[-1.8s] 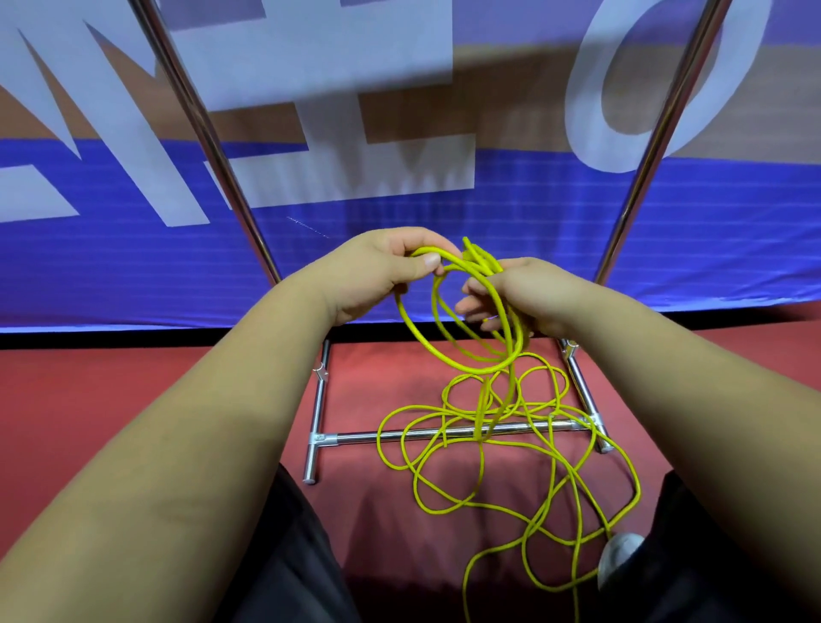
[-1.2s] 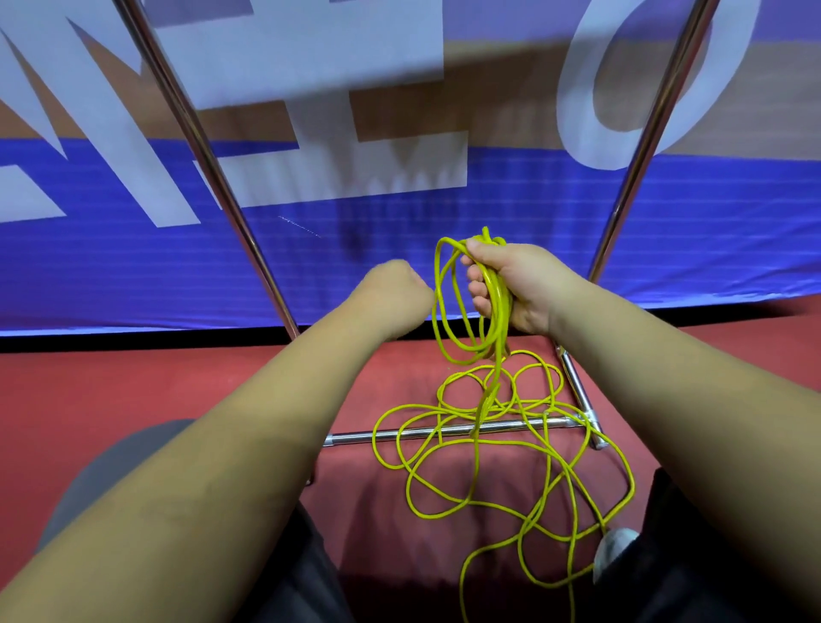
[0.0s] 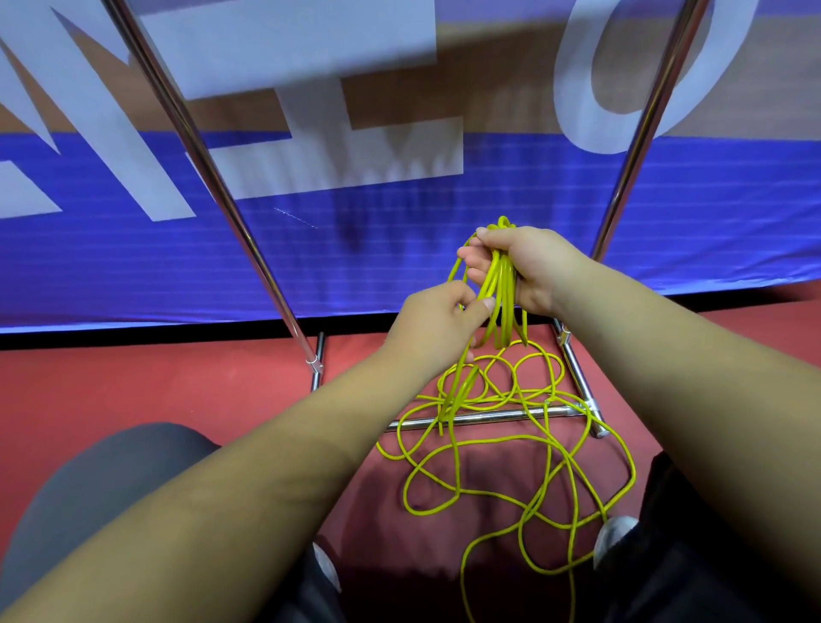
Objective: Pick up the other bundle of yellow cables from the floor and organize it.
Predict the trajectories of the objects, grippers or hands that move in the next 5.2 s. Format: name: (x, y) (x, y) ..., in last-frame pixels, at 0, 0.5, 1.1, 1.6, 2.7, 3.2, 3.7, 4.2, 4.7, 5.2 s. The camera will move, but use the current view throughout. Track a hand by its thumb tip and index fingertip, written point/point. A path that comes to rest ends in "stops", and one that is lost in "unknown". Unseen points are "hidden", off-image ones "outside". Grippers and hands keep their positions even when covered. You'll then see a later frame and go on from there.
long yellow cable: (500, 324) (502, 317) (507, 322) (523, 323) (538, 356) (487, 393) (494, 407) (495, 392) (497, 385) (502, 375)
left hand: (490, 297)/(472, 316) (500, 333)/(473, 336) (478, 405)/(453, 364) (451, 387)/(433, 378) (334, 284)/(342, 284) (406, 277)/(425, 269) (500, 286)/(485, 262) (455, 317)/(476, 266) (449, 297)/(453, 259) (436, 294)/(442, 283)
right hand: (478, 235)/(472, 246) (490, 224)/(488, 236) (497, 209)/(487, 219) (521, 188)/(506, 201) (526, 314)/(555, 313) (480, 368)/(483, 365) (488, 310)/(499, 278) (484, 321)/(501, 320) (454, 306)/(455, 312) (456, 281)/(460, 289)

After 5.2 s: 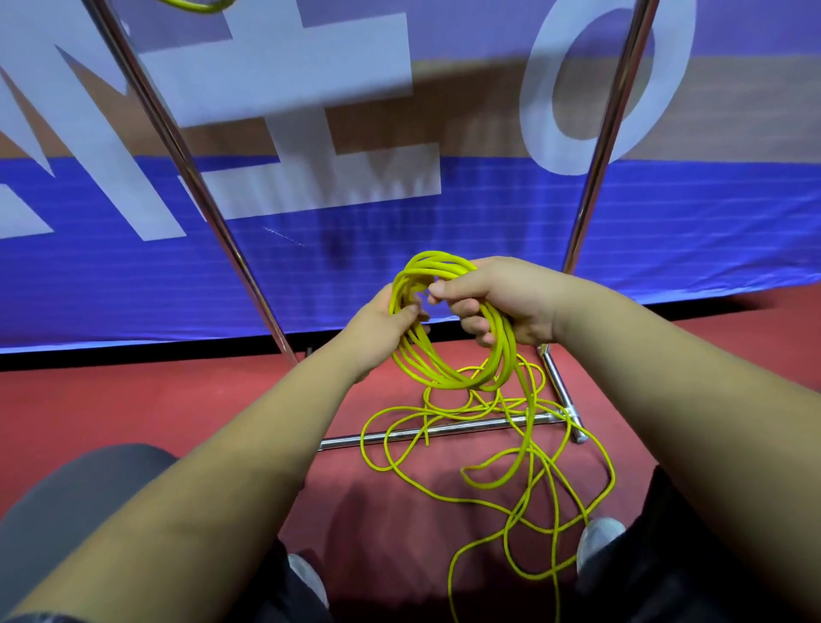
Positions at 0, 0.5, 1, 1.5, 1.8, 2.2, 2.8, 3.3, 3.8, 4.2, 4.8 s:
long yellow cable: (477, 378) (492, 333) (512, 326) (483, 334) (468, 344) (448, 366) (461, 376) (458, 345) (450, 365) (457, 376) (461, 374)
left hand: (416, 304)/(421, 294) (413, 418)/(445, 399) (410, 380)/(404, 386) (342, 250)/(364, 238) (385, 242)/(372, 250) (387, 261)/(371, 273) (365, 302)/(366, 300) (381, 305)/(399, 292) (387, 301)/(411, 280) (419, 318)/(428, 276) (408, 307)/(411, 292)
right hand: (430, 291)/(434, 298) (476, 232)/(477, 249) (488, 226)/(484, 238) (468, 241)/(464, 252) (437, 262)/(434, 276) (423, 265)/(420, 282) (437, 326)/(437, 332) (444, 313)/(453, 312) (439, 292)/(445, 274) (449, 292)/(467, 292) (446, 298)/(462, 294)

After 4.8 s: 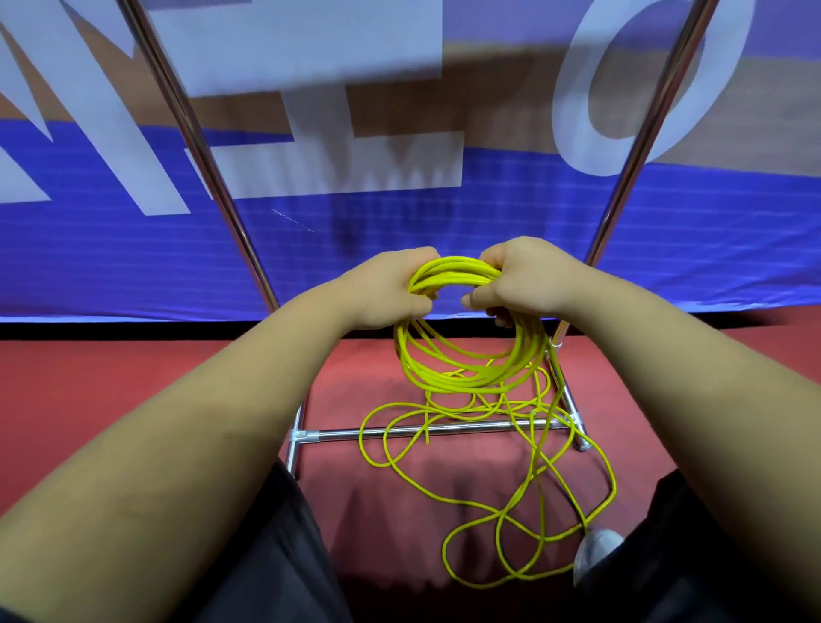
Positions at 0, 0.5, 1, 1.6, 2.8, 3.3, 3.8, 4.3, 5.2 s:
long yellow cable: (477, 380) (499, 345) (523, 282) (529, 316) (475, 363) (476, 367) (486, 342) (488, 322) (500, 307)
left hand: (425, 307)/(429, 290) (430, 265)/(407, 307) (508, 485)/(517, 480) (410, 263)/(414, 278) (415, 238)/(419, 241) (436, 269)/(428, 261) (442, 296)/(435, 304) (424, 277)/(421, 315) (469, 456)/(490, 446)
right hand: (466, 300)/(484, 296) (474, 250)/(482, 267) (543, 162)/(535, 175) (521, 222)/(542, 242) (449, 245)/(446, 285) (442, 258)/(448, 267) (461, 233)/(461, 233) (477, 207)/(478, 204) (509, 171)/(490, 185)

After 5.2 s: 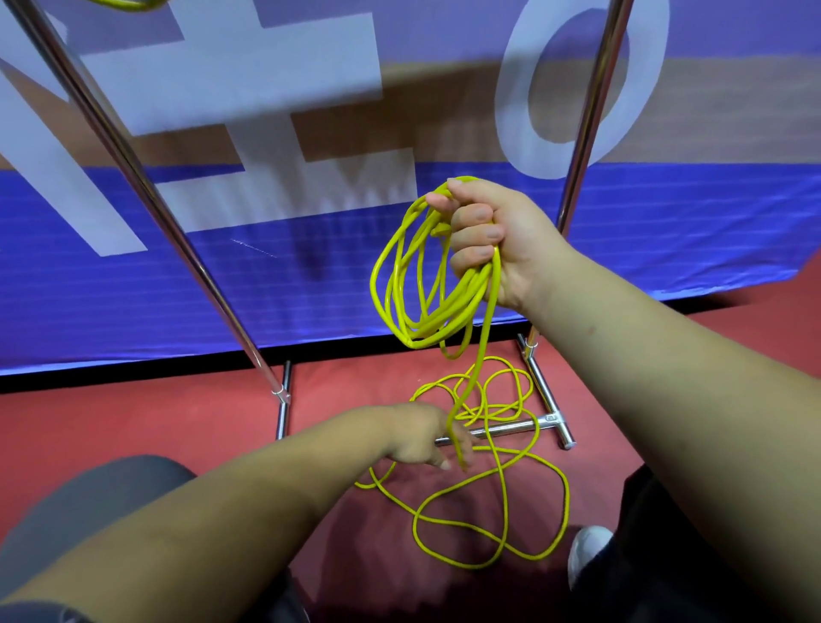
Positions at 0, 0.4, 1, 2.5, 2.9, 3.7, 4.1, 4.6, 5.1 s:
long yellow cable: (459, 319) (476, 331) (478, 360) (459, 347) (454, 340) (459, 340) (473, 348) (471, 366) (443, 380)
left hand: (448, 470)/(468, 458) (384, 442)/(389, 445) (380, 305)/(381, 325) (442, 365)/(443, 350) (444, 371)/(420, 359) (399, 404)/(372, 415) (344, 315)/(359, 310) (399, 301)/(403, 306) (376, 280)/(390, 297)
right hand: (448, 185)/(431, 200) (476, 188)/(457, 205) (435, 269)/(442, 271) (427, 236)/(430, 252) (442, 224)/(443, 240) (457, 207)/(454, 221) (430, 258)/(446, 265) (415, 284)/(429, 301) (390, 297)/(397, 310)

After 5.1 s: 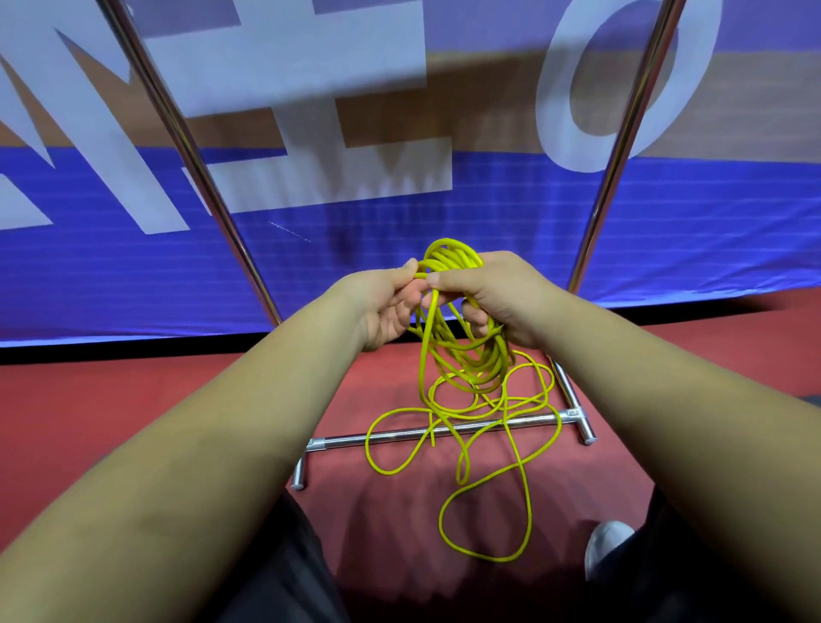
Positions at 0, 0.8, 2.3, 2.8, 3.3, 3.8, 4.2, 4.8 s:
long yellow cable: (477, 362) (482, 359) (478, 330) (493, 327) (508, 309) (478, 274) (447, 254) (465, 292)
left hand: (415, 263)/(427, 281) (411, 288)/(411, 287) (485, 441)/(494, 412) (438, 443)/(455, 447) (392, 293)/(388, 306) (398, 206)/(403, 191) (380, 142)/(378, 142) (402, 183)/(408, 191)
right hand: (431, 278)/(435, 292) (438, 282)/(444, 295) (470, 235)/(469, 242) (501, 204)/(488, 215) (493, 243)/(513, 270) (464, 202)/(467, 205) (449, 114)/(449, 123) (431, 215)/(424, 215)

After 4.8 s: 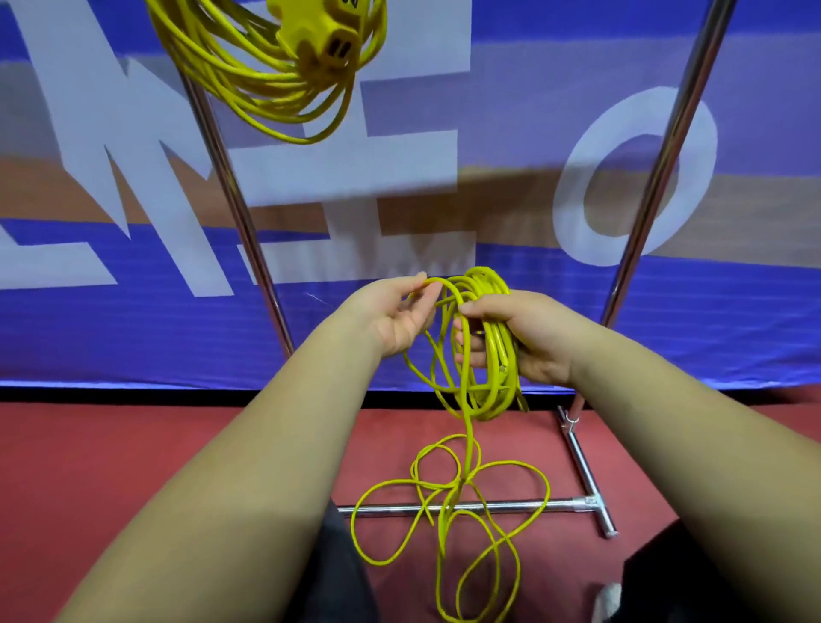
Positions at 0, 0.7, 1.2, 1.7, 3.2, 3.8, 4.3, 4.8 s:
long yellow cable: (485, 383) (499, 350) (506, 360) (494, 364) (509, 399) (498, 400) (575, 381) (483, 368)
left hand: (432, 279)/(437, 287) (493, 419)/(493, 433) (499, 367)/(487, 393) (494, 408)/(466, 430) (456, 339)/(465, 334) (458, 342)/(460, 314) (304, 340)/(305, 332) (439, 399)/(438, 353)
right hand: (457, 313)/(451, 312) (509, 271)/(503, 278) (486, 292)/(480, 304) (473, 301)/(468, 302) (475, 322)/(504, 335) (467, 333)/(471, 343) (555, 322)/(550, 331) (489, 295)/(486, 297)

